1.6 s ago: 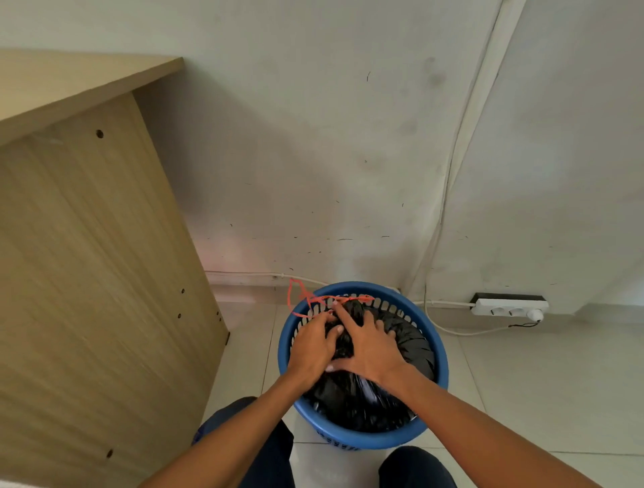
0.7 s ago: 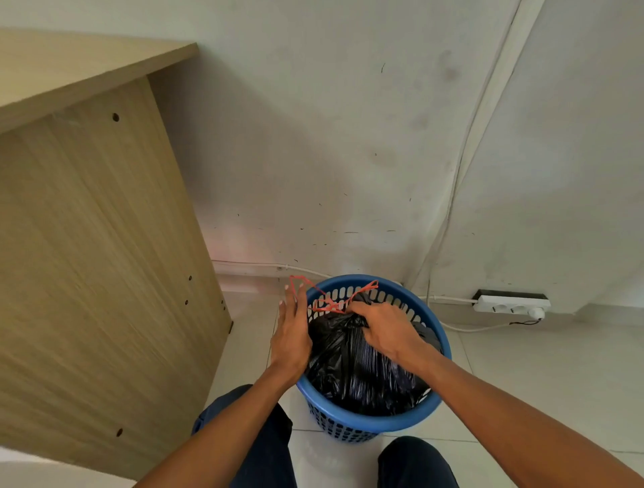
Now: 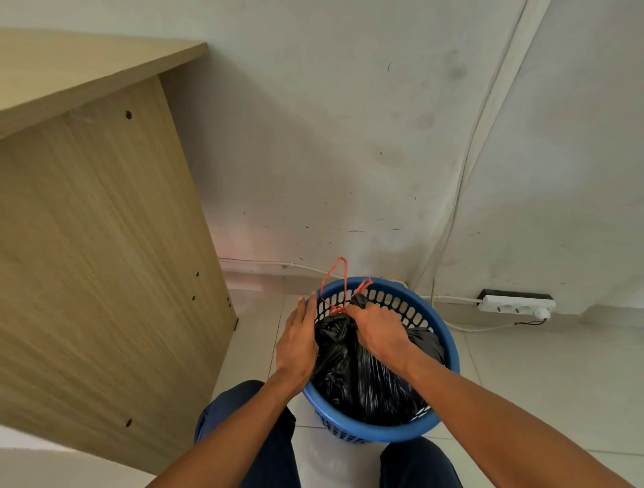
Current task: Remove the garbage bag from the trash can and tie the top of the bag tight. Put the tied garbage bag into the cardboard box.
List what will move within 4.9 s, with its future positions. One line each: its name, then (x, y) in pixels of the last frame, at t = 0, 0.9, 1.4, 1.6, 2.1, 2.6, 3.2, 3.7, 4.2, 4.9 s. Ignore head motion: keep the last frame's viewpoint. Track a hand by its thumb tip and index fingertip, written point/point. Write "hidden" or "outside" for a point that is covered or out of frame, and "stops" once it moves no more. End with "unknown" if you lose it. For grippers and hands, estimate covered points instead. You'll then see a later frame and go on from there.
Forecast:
full black garbage bag with tied red drawstring: (370, 368) (375, 364) (378, 377) (380, 377) (377, 381) (373, 379) (383, 352) (383, 344) (392, 331) (392, 298)
blue plastic mesh trash can: (379, 362) (374, 356) (376, 373) (376, 373) (376, 373) (377, 372) (374, 375) (369, 402) stops
left hand: (300, 338)/(310, 291) (303, 326)/(314, 286) (353, 316)/(357, 309) (352, 313)/(359, 312) (354, 335)/(359, 332) (308, 327)/(300, 305) (300, 322)/(302, 290) (371, 307)/(355, 260) (408, 314)/(364, 225) (359, 212)/(378, 185)
right hand: (363, 319)/(347, 303) (373, 314)/(356, 291) (368, 323)/(360, 309) (362, 335)/(361, 311) (355, 330)/(356, 315) (369, 321)/(358, 311) (396, 287)/(383, 274) (379, 276)/(368, 262) (379, 241)/(367, 224) (388, 207)/(395, 173)

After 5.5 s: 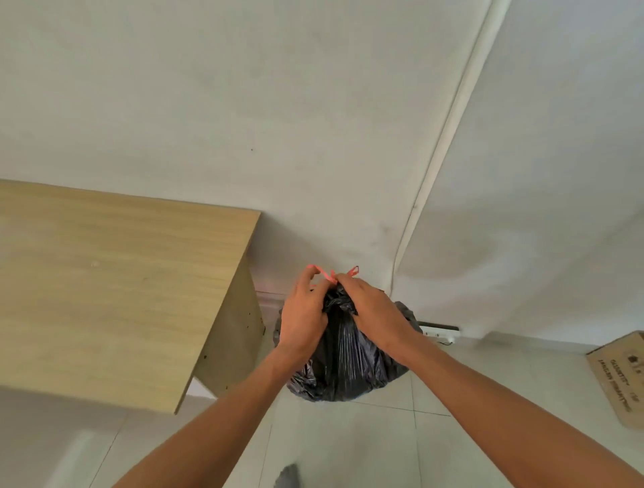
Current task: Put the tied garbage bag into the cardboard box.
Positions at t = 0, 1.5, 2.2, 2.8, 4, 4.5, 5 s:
full black garbage bag with tied red drawstring: (344, 352) outside outside outside outside outside outside
left hand: (314, 311)/(330, 287) outside outside outside outside outside outside
right hand: (354, 307)/(335, 273) outside outside outside outside outside outside

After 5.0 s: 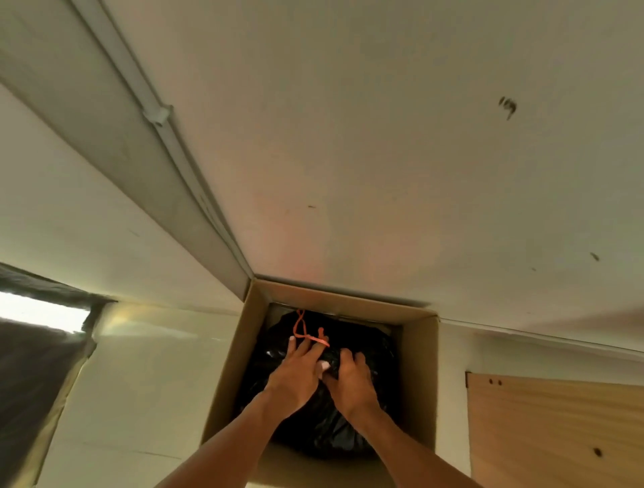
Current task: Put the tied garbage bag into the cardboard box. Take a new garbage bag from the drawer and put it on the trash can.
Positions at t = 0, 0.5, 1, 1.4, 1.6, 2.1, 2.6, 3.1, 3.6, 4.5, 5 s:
left hand: (321, 361)/(325, 332) (317, 379)/(312, 339) outside unknown
right hand: (320, 370)/(336, 351) (322, 397)/(361, 352) outside unknown

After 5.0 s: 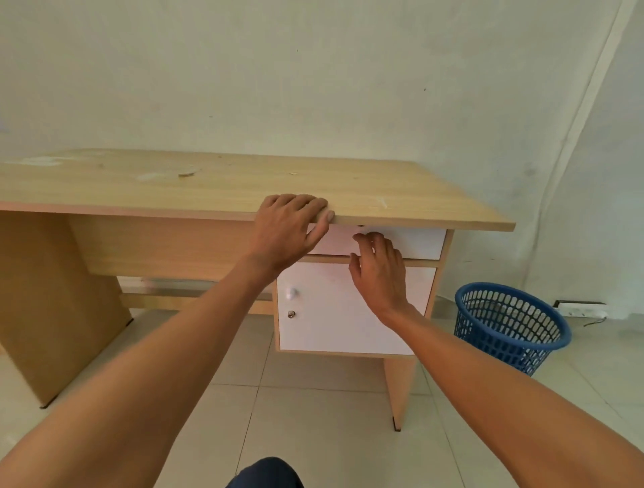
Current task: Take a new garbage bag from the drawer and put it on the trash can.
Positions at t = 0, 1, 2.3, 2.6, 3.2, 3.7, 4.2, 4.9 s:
white desk drawer with knob and lock: (364, 242) (367, 271) (365, 289) (365, 289) (365, 289) (365, 289) (365, 289) (358, 251)
new empty black garbage bag: hidden (379, 234) (388, 251) (386, 253) (382, 97) (390, 181) (398, 177) (372, 179)
left hand: (325, 210)/(319, 207) (320, 196)/(308, 225) (358, 253)/(389, 233) (359, 260)/(367, 268) (351, 68)/(346, 57) (390, 198)/(384, 181) (382, 194)/(381, 176) (309, 283)/(344, 235)
right hand: (360, 257)/(361, 241) (374, 284)/(371, 286) (403, 275)/(432, 237) (404, 274)/(435, 232) (402, 273)/(436, 229) (402, 272)/(434, 230) (401, 267)/(434, 224) (388, 231)/(422, 181)

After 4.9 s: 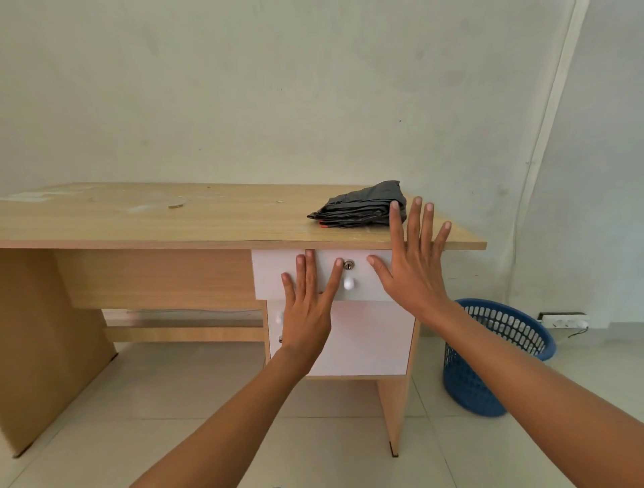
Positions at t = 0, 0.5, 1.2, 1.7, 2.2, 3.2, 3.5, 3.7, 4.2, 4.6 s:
new empty black garbage bag: (360, 206) (360, 206) (359, 195) (383, 138) (474, 35) (567, 137) (539, 160) (530, 165) (547, 181) (555, 176)
left hand: (298, 307)/(330, 259) (318, 282)/(333, 243) (318, 298)/(328, 262) (363, 169)/(363, 191) (451, 48)/(462, 68) (525, 132)/(527, 141) (519, 154)/(524, 158) (516, 162)/(519, 170) (516, 167)/(523, 171) (515, 169)/(524, 168)
right hand: (371, 254)/(399, 207) (359, 221)/(363, 181) (356, 226)/(365, 226) (397, 158)/(392, 165) (478, 49)/(465, 78) (594, 145)/(581, 137) (561, 169)/(557, 172) (559, 173)/(561, 173) (564, 190)/(558, 197) (538, 177)/(527, 187)

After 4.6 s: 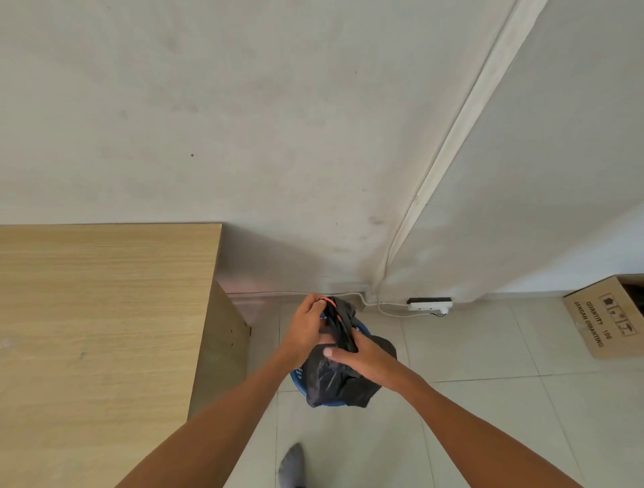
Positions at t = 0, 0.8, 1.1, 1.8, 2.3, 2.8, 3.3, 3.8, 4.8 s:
new empty black garbage bag: (342, 362) (327, 314) (319, 327) (324, 342) (334, 344) (331, 356) (342, 346) (327, 359) (332, 355)
left hand: (325, 304)/(334, 310) (291, 280)/(294, 267) (289, 290)/(296, 276) (311, 331)/(315, 321) (337, 326)/(332, 315) (332, 335)/(337, 327) (300, 325)/(308, 324) (296, 312)/(299, 320) (309, 307)/(307, 304)
right hand: (328, 352)/(328, 339) (357, 318)/(349, 317) (344, 346)/(344, 338) (322, 370)/(327, 356) (356, 326)/(354, 327) (344, 326)/(343, 329) (388, 322)/(391, 311) (343, 338)/(341, 331) (363, 381)/(347, 385)

